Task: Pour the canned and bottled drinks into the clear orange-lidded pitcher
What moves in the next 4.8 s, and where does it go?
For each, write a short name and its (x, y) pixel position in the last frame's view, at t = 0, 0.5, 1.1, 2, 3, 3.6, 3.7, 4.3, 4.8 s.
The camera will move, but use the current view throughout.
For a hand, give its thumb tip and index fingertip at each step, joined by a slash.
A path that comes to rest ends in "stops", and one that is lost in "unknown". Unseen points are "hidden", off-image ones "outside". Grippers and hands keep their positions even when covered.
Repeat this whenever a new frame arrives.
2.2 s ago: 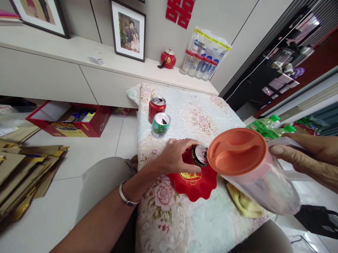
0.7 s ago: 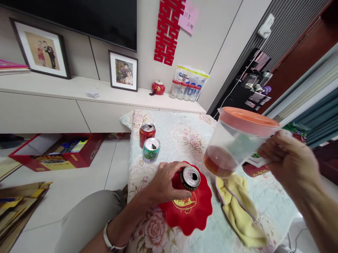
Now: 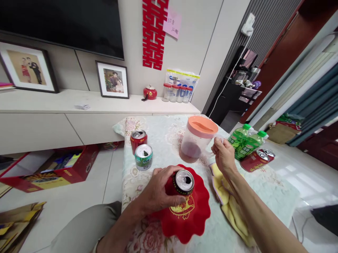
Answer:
red drink can with black rim band: (181, 186) (182, 190) (191, 198) (201, 207) (204, 206) (200, 208) (200, 207) (204, 209) (202, 209)
yellow cloth: (228, 204) (252, 211) (266, 225) (239, 194) (239, 194) (246, 205) (245, 202) (239, 194) (239, 197)
left hand: (188, 201)/(184, 172) (190, 202)/(184, 169) (201, 201)/(192, 178) (212, 209)/(198, 183) (209, 211)/(203, 187) (211, 213)/(200, 186) (211, 213)/(200, 187) (211, 214)/(203, 189) (214, 216)/(202, 189)
right hand: (214, 137)/(216, 146) (235, 180)/(234, 182) (241, 187)/(241, 193) (220, 205)/(211, 200) (222, 208)/(223, 222) (228, 212)/(224, 213) (222, 217)/(217, 220) (229, 203)/(223, 206) (225, 212)/(221, 221)

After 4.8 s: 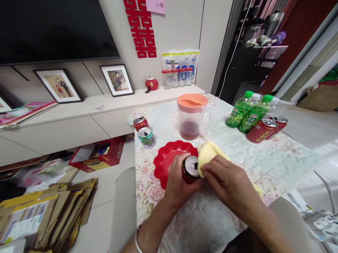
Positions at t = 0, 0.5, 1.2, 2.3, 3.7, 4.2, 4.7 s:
red drink can with black rim band: (191, 171) (194, 173) (185, 168) (184, 166) (190, 168) (192, 170) (192, 172)
yellow cloth: (211, 154) (210, 152) (211, 156) (215, 160) (219, 157) (217, 167) (216, 172)
left hand: (202, 176)/(191, 156) (205, 178)/(197, 160) (196, 172)/(183, 152) (197, 171)/(182, 151) (207, 172)/(187, 153) (208, 177)/(189, 154) (204, 179)/(184, 156)
right hand: (205, 170)/(203, 177) (204, 162)/(201, 166) (205, 164)/(205, 169) (199, 163)/(200, 163) (205, 166)/(204, 170) (208, 160)/(208, 164) (208, 160)/(208, 164)

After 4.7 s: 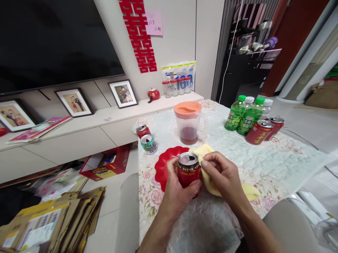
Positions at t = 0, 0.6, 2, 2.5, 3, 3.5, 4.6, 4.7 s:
yellow cloth: (210, 172) (210, 172) (208, 157) (209, 166) (208, 167) (209, 156) (208, 171) (208, 171)
left hand: (200, 179)/(182, 159) (198, 180)/(187, 158) (196, 175)/(189, 157) (196, 175)/(190, 157) (191, 172)/(182, 157) (197, 177)/(180, 157) (197, 179)/(190, 158) (200, 182)/(190, 158)
right hand: (202, 161)/(203, 165) (204, 159)/(205, 164) (202, 167)/(202, 173) (203, 161)/(204, 165) (203, 161)/(203, 166) (200, 167)/(199, 172) (204, 158)/(205, 163) (204, 159)/(205, 164)

